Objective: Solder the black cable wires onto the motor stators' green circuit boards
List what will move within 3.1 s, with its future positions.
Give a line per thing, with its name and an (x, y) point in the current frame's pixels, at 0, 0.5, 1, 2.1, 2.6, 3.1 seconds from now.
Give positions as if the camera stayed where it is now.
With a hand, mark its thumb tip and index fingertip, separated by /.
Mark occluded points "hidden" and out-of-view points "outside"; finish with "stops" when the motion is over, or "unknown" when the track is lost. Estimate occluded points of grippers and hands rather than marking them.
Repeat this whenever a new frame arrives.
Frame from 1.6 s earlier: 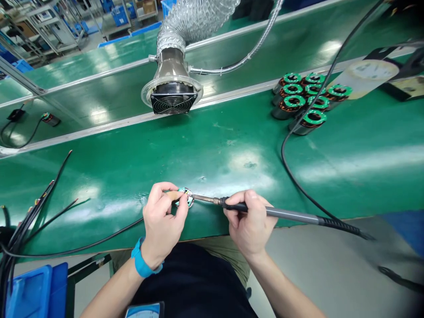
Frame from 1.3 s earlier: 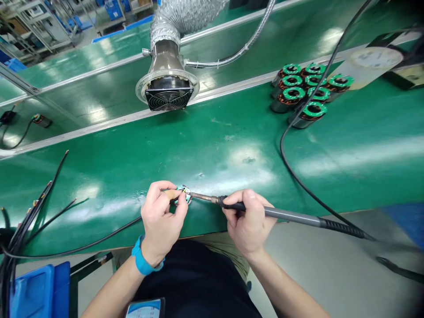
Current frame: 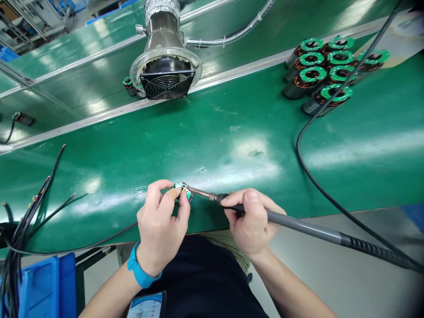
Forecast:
left hand: (180, 194)/(180, 192) (182, 197)/(183, 202) (181, 196)/(183, 200) stops
right hand: (247, 189)/(221, 202) (245, 192)/(221, 204) (256, 189)/(228, 200) (239, 187)/(216, 204) (237, 196)/(221, 216) (250, 188)/(231, 209)

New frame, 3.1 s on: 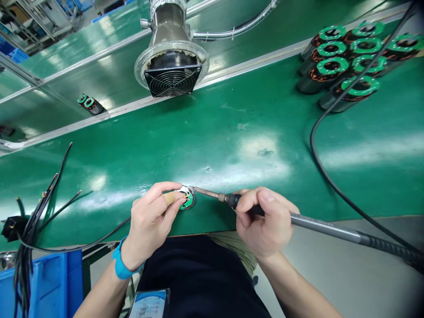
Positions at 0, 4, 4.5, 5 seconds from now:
soldering iron: (272, 213) (200, 166) (199, 169) (209, 163)
motor stator with green circuit board: (186, 199) (59, 97) stops
black cable with junction box: (73, 249) hidden (61, 131) (62, 131)
right hand: (259, 190)/(237, 211) (192, 151)/(186, 159) (187, 156)/(181, 162) (196, 143)/(187, 150)

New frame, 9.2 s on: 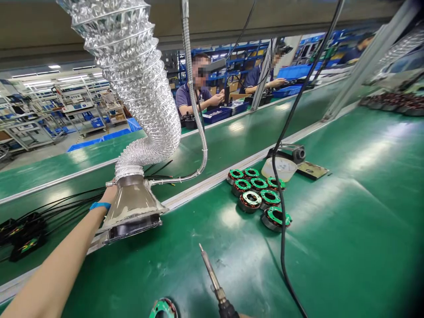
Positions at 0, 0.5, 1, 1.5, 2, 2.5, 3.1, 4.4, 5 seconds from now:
bunch of black cables with junction boxes: hidden (50, 234) outside hidden hidden hidden hidden hidden hidden

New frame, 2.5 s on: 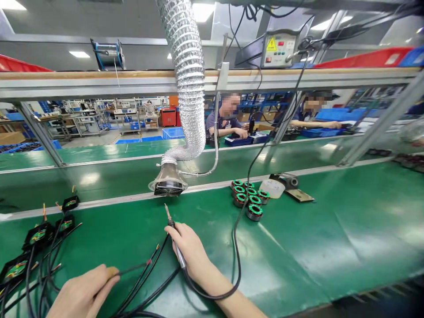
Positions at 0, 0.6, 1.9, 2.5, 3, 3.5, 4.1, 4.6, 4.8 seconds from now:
soldering iron: (176, 243) (221, 252) (206, 266) (199, 271) (195, 269) (188, 281) (210, 279) (208, 291) (216, 271)
bunch of black cables with junction boxes: (50, 296) outside stops
black cable with junction box: hidden (102, 273) (116, 255) (111, 258) (112, 259) (109, 262) (112, 268) (123, 259) (120, 259)
left hand: (115, 282)/(118, 281) (154, 293)/(155, 298) (184, 256)/(180, 259) (176, 257)/(164, 268) (175, 252)/(175, 264) (173, 256)/(174, 261) (186, 279)/(189, 285) (195, 294)/(199, 302) (192, 282)/(191, 291)
right hand: (176, 239)/(165, 231) (220, 249)/(206, 236) (185, 253)/(190, 245) (182, 260)/(184, 254) (176, 252)/(179, 244) (177, 264)/(173, 262) (193, 271)/(186, 262) (196, 285)/(185, 286) (195, 265)/(195, 264)

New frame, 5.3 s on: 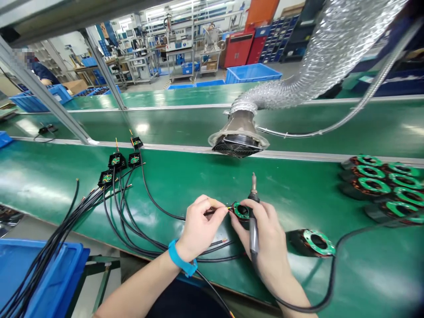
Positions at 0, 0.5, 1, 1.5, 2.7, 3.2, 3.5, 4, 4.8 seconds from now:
soldering iron: (253, 230) (250, 238) (310, 281) (314, 295) (316, 287) (325, 277) (329, 274) (322, 271) (325, 280)
motor stator with green circuit board: (241, 213) (234, 225) (228, 224) (231, 222) (235, 220) (237, 220) (237, 220) (238, 221) (242, 221)
black cable with junction box: (159, 208) (157, 210) (169, 207) (178, 200) (186, 198) (192, 199) stops
left hand: (226, 208)/(227, 213) (226, 221)/(227, 223) (222, 220)/(223, 224) (229, 221)/(230, 224) (228, 221)/(229, 226) (228, 220)/(229, 226) (227, 220)/(228, 226) (225, 219)/(227, 226) (230, 219)/(228, 228)
right hand: (234, 211)/(239, 202) (226, 225)/(230, 215) (293, 257)/(272, 247) (298, 270)/(267, 263) (294, 260)/(269, 255) (299, 247)/(274, 253) (307, 247)/(281, 250) (294, 241)/(271, 243) (301, 251)/(273, 249)

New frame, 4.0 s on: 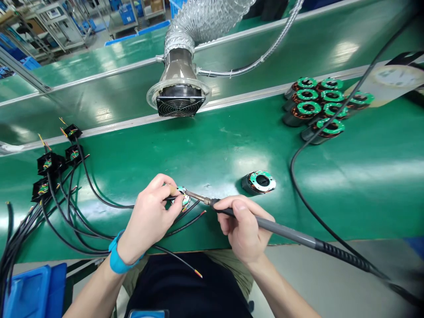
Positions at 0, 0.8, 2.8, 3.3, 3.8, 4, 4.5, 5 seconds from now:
soldering iron: (255, 220) (259, 226) hidden hidden (264, 203) (264, 202) (270, 199) (251, 198)
motor stator with green circuit board: (182, 197) (183, 198) (96, 97) stops
motor stator with green circuit board: (258, 183) (258, 183) hidden hidden (254, 185) (250, 183) (243, 178) (213, 180)
black cable with junction box: (107, 201) (106, 200) (121, 136) (85, 146) stops
black cable with junction box: hidden hidden hidden hidden (122, 215) (124, 189) (126, 196) (116, 210)
left hand: (178, 196)/(180, 202) (181, 194)/(181, 203) (96, 140)/(92, 136) (72, 208)/(80, 210) (86, 179)/(84, 182) (142, 196)/(150, 193) (207, 202)/(212, 204) (221, 187)/(222, 187)
right hand: (234, 198)/(215, 207) (240, 205)/(218, 212) unknown

